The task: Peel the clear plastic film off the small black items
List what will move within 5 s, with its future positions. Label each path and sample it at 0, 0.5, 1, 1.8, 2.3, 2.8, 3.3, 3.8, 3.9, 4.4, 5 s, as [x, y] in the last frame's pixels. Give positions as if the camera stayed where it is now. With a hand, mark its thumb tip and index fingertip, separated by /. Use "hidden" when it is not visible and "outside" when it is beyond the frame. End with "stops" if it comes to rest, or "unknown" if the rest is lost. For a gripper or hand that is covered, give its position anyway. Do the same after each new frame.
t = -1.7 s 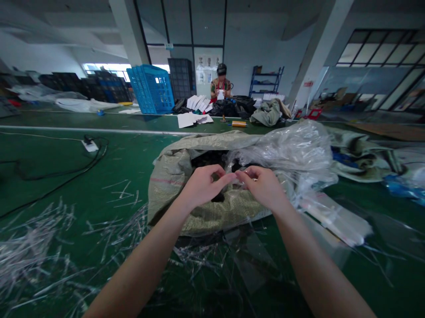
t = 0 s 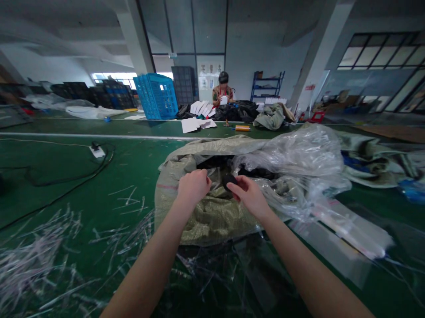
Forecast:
round black cap: [228, 182] [226, 188] [227, 188] [227, 184] [230, 183] [229, 173] [236, 181] [232, 185] [233, 189] [226, 196] [222, 220]
small clear plastic bag: [214, 178] [202, 175] [210, 173] [222, 184] [224, 184] [229, 177] [237, 176] [238, 181] [238, 184] [231, 190] [224, 210]
left hand: [207, 178]/[205, 181] [217, 181]/[214, 184] [220, 182]/[218, 184] [222, 176]/[221, 174] [226, 175]/[228, 175] [223, 167]/[224, 169] [232, 175]/[232, 175] [231, 170]/[229, 172] [231, 173]/[229, 175] [224, 174]/[223, 175] [219, 192]/[219, 196]
right hand: [226, 184]/[228, 183] [221, 191]/[222, 188] [222, 194]/[220, 186] [232, 192]/[225, 179] [236, 191]/[226, 177] [242, 173]/[243, 178] [246, 171]/[246, 178] [249, 181]/[250, 185] [249, 181]/[250, 186] [243, 189]/[245, 195] [233, 210]/[234, 204]

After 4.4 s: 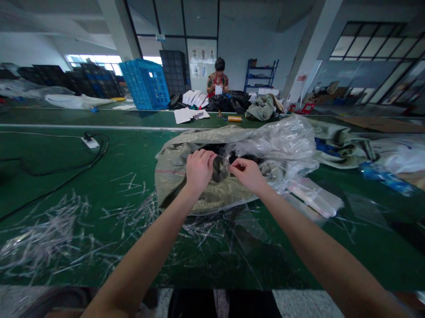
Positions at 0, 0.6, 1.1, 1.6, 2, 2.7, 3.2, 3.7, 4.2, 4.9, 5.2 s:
round black cap: [216, 171] [215, 192] [215, 191] [218, 194] [222, 196] [224, 195] [223, 196] [225, 197] [224, 196] [220, 195] [219, 194]
small clear plastic bag: [221, 168] [216, 186] [215, 185] [217, 187] [223, 192] [225, 192] [225, 193] [226, 194] [225, 194] [217, 191] [219, 191]
left hand: [215, 155]/[215, 157] [212, 171]/[212, 175] [208, 172]/[206, 177] [212, 175]/[211, 175] [226, 184]/[226, 181] [225, 185]/[226, 183] [226, 186]/[228, 182] [226, 186]/[228, 185] [225, 182]/[227, 183] [180, 162]/[174, 168] [215, 184]/[213, 183]
right hand: [231, 167]/[232, 172] [223, 185]/[224, 182] [224, 184]/[223, 186] [225, 184]/[224, 182] [227, 185]/[223, 184] [227, 185]/[223, 184] [227, 186]/[222, 184] [228, 186]/[222, 185] [228, 186]/[224, 185] [233, 183]/[231, 183] [232, 182]/[231, 182]

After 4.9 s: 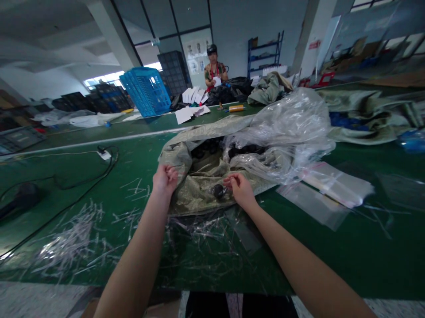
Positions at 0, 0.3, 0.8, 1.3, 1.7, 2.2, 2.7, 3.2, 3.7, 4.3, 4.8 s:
round black cap: [218, 192] [218, 191] [219, 186] [219, 188] [219, 189] [219, 189] [212, 189] [194, 201] [130, 194] [127, 192] [127, 192]
small clear plastic bag: [215, 188] [218, 188] [218, 186] [219, 187] [219, 188] [219, 188] [213, 188] [195, 200] [132, 192] [125, 194] [125, 194]
small clear plastic bag: [247, 232] [247, 232] [247, 232] [247, 232] [247, 232] [247, 232] [247, 232] [247, 232] [247, 232] [254, 212] [251, 197]
left hand: [172, 163]/[167, 170] [211, 181]/[210, 180] [210, 177]/[210, 179] [214, 180]/[208, 186] [213, 183]/[207, 191] [214, 186]/[211, 182] [207, 186]/[206, 182] [186, 197]/[183, 197] [132, 197]/[131, 196] [203, 156]/[200, 156] [223, 186]/[222, 178]
right hand: [231, 178]/[229, 178] [230, 177]/[230, 177] [228, 179]/[228, 176] [233, 183]/[227, 182] [227, 184]/[230, 178] [225, 191]/[225, 186] [218, 191]/[220, 192] [202, 199]/[201, 199] [245, 233]/[244, 221] [263, 225]/[258, 227] [267, 193]/[263, 199]

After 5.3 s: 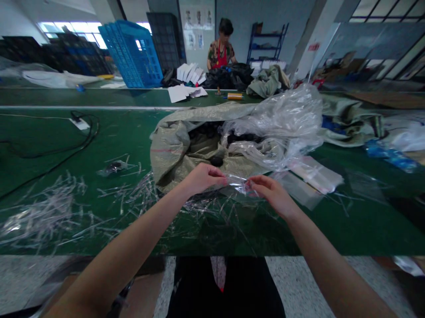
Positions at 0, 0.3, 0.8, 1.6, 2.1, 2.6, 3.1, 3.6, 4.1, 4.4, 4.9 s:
small clear plastic bag: [239, 186] [234, 200] [232, 205] [212, 190] [203, 177] [205, 177] [226, 178] [223, 177] [226, 142] [194, 145] [201, 160]
left hand: [228, 183]/[226, 182] [232, 186]/[226, 186] [230, 192]/[223, 189] [214, 174]/[210, 179] [208, 171]/[206, 174] [210, 171]/[206, 176] [221, 172]/[217, 177] [221, 170]/[215, 178] [221, 179]/[218, 192] [195, 167]/[192, 175] [203, 164]/[202, 170]
right hand: [249, 186]/[248, 182] [237, 189]/[235, 183] [227, 190]/[221, 180] [244, 189]/[244, 181] [247, 170]/[235, 161] [247, 176]/[246, 174] [236, 183]/[233, 172] [232, 175]/[232, 179] [241, 174]/[240, 175] [224, 160]/[220, 161] [217, 155]/[213, 159]

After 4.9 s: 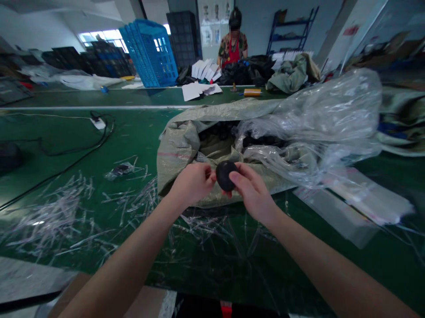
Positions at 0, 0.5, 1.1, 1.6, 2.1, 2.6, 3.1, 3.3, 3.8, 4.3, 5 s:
round black cap: [227, 175] [240, 183] [244, 181] [229, 191] [215, 207] [233, 221] [231, 211] [226, 210] stops
small clear plastic bag: [208, 175] [221, 185] [233, 194] [227, 185] [218, 194] [231, 205] [235, 192] [230, 201] [225, 200] [225, 198] [222, 199]
left hand: [212, 175]/[210, 182] [227, 179]/[225, 190] [233, 181]/[232, 192] [221, 182]/[215, 192] [215, 179]/[210, 196] [222, 207]/[221, 197] [222, 196]/[224, 198] [218, 192]/[220, 196] [215, 194]/[214, 198] [215, 185]/[217, 187] [212, 186]/[208, 187]
right hand: [231, 167]/[225, 171] [237, 189]/[238, 177] [241, 190]/[241, 172] [245, 173]/[236, 176] [235, 179]/[222, 178] [241, 187]/[228, 188] [252, 176]/[246, 169] [246, 195]/[246, 185] [241, 192]/[236, 194] [240, 191]/[238, 187] [239, 183]/[239, 185]

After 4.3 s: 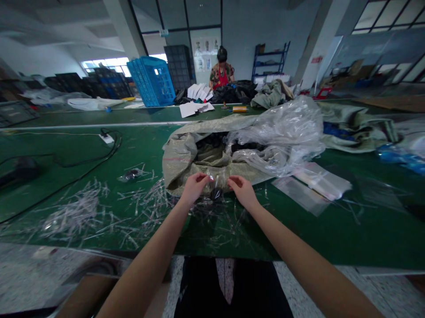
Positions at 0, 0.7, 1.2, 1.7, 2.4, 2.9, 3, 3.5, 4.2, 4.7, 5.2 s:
left hand: [210, 176]/[211, 179] [207, 176]/[205, 179] [207, 175]/[205, 173] [221, 176]/[221, 174] [182, 159]/[183, 161] [207, 182]/[208, 182] [213, 183]/[213, 182] [209, 180]/[209, 181] [212, 183]/[210, 191] [211, 192]/[211, 193] [213, 189]/[212, 190]
right hand: [228, 180]/[227, 179] [228, 175]/[228, 177] [225, 173]/[224, 175] [224, 176]/[220, 174] [229, 173]/[228, 174] [229, 170]/[229, 171] [229, 171]/[229, 170] [228, 178]/[228, 178] [232, 179]/[228, 177] [229, 186]/[230, 179] [225, 188]/[225, 186]

